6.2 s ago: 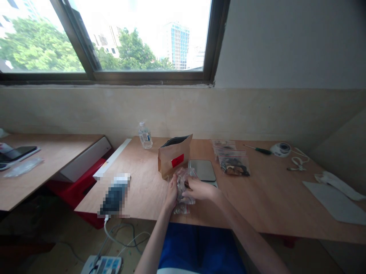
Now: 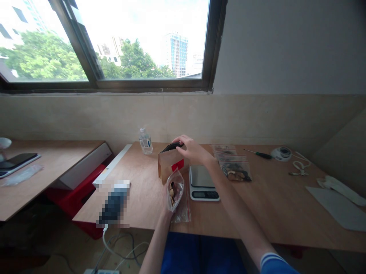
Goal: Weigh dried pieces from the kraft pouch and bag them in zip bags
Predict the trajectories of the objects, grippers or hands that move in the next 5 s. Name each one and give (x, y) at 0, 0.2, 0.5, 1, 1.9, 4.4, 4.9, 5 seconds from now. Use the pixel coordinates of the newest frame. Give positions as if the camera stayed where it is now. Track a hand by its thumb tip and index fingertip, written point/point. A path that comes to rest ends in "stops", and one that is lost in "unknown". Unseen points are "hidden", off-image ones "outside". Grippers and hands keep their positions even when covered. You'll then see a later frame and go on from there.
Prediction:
pale dried piece: hidden (173, 193) hidden hidden (191, 140) hidden hidden hidden
right hand: (177, 147)/(173, 144) (182, 162)/(176, 165) (179, 192)/(174, 188) (182, 208)/(175, 200) (183, 143)/(185, 138) (182, 197)/(181, 199) (189, 173)/(189, 174) (188, 149)/(188, 149)

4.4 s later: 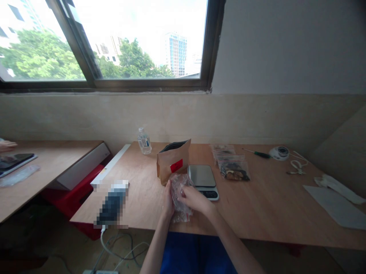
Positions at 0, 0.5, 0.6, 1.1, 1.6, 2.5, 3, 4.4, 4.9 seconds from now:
clear zip bag: (180, 195) (181, 195) (181, 195) (181, 196) (191, 193) (181, 200) (178, 204) stops
clear zip bag of dried pieces: (234, 170) (234, 170) (234, 170) (234, 170) (234, 170) (234, 170) (236, 173) (202, 207) (205, 190)
right hand: (180, 197)/(179, 199) (187, 173)/(187, 174) (186, 149)/(186, 149) (184, 150)/(177, 148) (191, 171)/(187, 175) (226, 168)/(222, 164) (233, 163)/(233, 165) (191, 196)/(193, 200) (214, 174)/(214, 177)

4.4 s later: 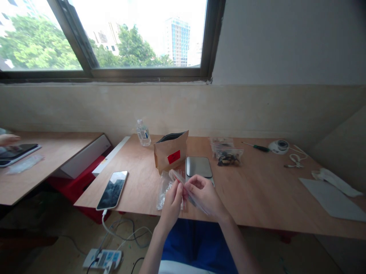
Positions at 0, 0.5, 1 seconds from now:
clear zip bag of dried pieces: (193, 193) (197, 177) (182, 178)
left hand: (182, 184)/(186, 191) (179, 185)/(185, 192) (174, 179)/(174, 171)
right hand: (185, 184)/(187, 188) (208, 164)/(209, 167) (192, 171)/(194, 166)

